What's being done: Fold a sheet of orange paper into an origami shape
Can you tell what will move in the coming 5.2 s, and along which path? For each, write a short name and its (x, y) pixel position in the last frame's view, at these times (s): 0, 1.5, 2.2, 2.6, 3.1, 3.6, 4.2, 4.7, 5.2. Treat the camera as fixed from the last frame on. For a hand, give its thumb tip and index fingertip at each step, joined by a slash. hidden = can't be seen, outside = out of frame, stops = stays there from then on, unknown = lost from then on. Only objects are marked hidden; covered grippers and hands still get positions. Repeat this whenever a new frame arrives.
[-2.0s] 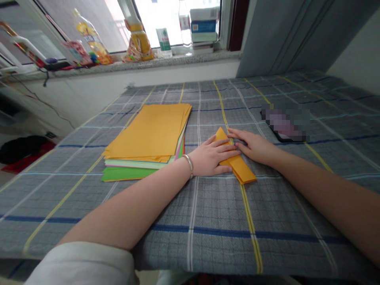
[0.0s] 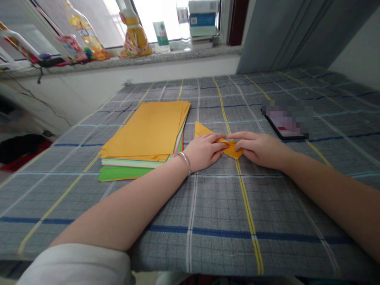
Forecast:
folded orange paper: (217, 142) (216, 140) (216, 139) (216, 140) (216, 141) (216, 140) (217, 141) (216, 141) (221, 133)
left hand: (222, 151)/(227, 147) (222, 153)/(231, 153) (222, 153)/(230, 153) (222, 154)/(229, 154) (223, 155)/(226, 154) (222, 157)/(227, 152) (221, 154)/(226, 144) (224, 149)/(228, 137) (215, 145)/(218, 119)
right hand: (241, 150)/(233, 153) (234, 148)/(235, 149) (242, 149)/(232, 149) (242, 151)/(230, 152) (249, 153)/(241, 156) (251, 152)/(246, 158) (233, 145)/(240, 147) (227, 146)/(236, 148) (236, 141)/(241, 139)

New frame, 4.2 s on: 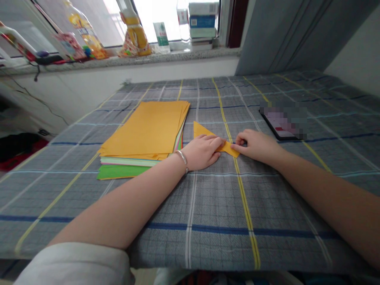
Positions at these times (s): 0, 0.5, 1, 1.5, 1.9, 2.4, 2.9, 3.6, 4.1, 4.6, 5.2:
folded orange paper: (216, 141) (215, 140) (220, 132) (234, 119) (237, 139) (237, 140) (240, 136) stops
left hand: (220, 153)/(225, 143) (223, 149)/(226, 137) (214, 144)/(217, 119) (217, 144)/(225, 117) (223, 153)/(229, 140) (227, 169)/(226, 159) (222, 162)/(221, 163) (219, 161)/(228, 162) (217, 161)/(224, 163) stops
right hand: (232, 145)/(238, 147) (225, 146)/(234, 147) (234, 140)/(240, 139) (242, 139)/(239, 143) (230, 157)/(227, 158) (234, 162)/(235, 162) (229, 154)/(234, 156) (229, 154)/(237, 156) (237, 152)/(230, 160) (238, 154)/(226, 157) (245, 151)/(238, 158)

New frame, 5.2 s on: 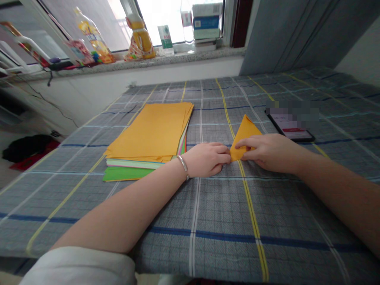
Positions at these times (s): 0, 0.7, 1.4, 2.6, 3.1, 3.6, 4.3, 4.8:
folded orange paper: (247, 137) (247, 138) (246, 138) (241, 141) (246, 146) (250, 141) (248, 139) (242, 129)
left hand: (224, 164)/(229, 166) (224, 163)/(233, 164) (219, 164)/(224, 168) (235, 143)/(232, 136) (241, 136)/(240, 129) (248, 145)/(248, 126) (238, 145)/(243, 124) (232, 134)/(239, 119)
right hand: (251, 154)/(243, 160) (247, 156)/(238, 160) (248, 154)/(242, 158) (245, 134)/(245, 112) (244, 129)/(245, 108) (239, 135)/(243, 112) (241, 133)/(244, 103) (234, 135)/(239, 109)

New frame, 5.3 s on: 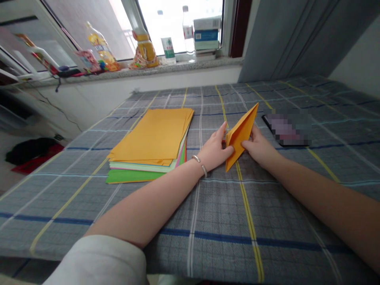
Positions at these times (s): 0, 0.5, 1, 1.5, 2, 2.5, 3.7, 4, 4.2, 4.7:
folded orange paper: (240, 137) (235, 141) (231, 148) (231, 155) stops
left hand: (232, 147)/(227, 122) (221, 142)/(225, 122) (218, 145)/(229, 137) (220, 154)/(230, 138) (222, 157)/(230, 144) (224, 169)/(229, 145) (236, 163)/(232, 144) (236, 164)/(230, 146) (236, 164)/(230, 145) (235, 160)/(228, 145)
right hand: (239, 143)/(237, 124) (240, 143)/(235, 133) (243, 148)/(227, 133) (245, 153)/(225, 140) (236, 157)/(222, 144) (240, 162)/(227, 164) (236, 157)/(229, 148) (238, 153)/(230, 144) (236, 151)/(229, 143) (237, 146)/(231, 136)

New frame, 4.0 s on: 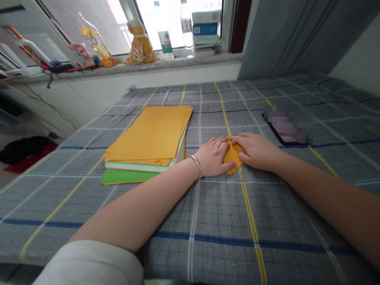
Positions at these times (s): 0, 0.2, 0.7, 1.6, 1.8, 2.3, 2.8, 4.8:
folded orange paper: (232, 155) (232, 155) (231, 154) (231, 155) (231, 155) (230, 154) (230, 154) (239, 159)
left hand: (236, 163)/(230, 144) (236, 163)/(230, 144) (235, 159)/(228, 143) (236, 157)/(231, 139) (232, 154)/(229, 139) (216, 158)/(215, 155) (213, 145)/(208, 150) (232, 145)/(227, 149)
right hand: (238, 151)/(230, 143) (236, 150)/(229, 141) (237, 144)/(231, 135) (241, 157)/(234, 145) (241, 159)/(236, 146) (243, 159)/(238, 145) (239, 153)/(238, 146) unknown

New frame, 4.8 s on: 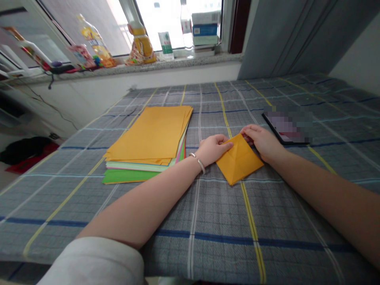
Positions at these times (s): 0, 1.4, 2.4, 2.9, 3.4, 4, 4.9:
folded orange paper: (239, 159) (231, 156) (230, 155) (232, 155) stops
left hand: (232, 144)/(227, 149) (225, 159)/(225, 143) (226, 171)/(229, 148) (232, 174)/(233, 152) (225, 161)/(225, 158) (217, 152)/(214, 152) (226, 153)/(227, 150)

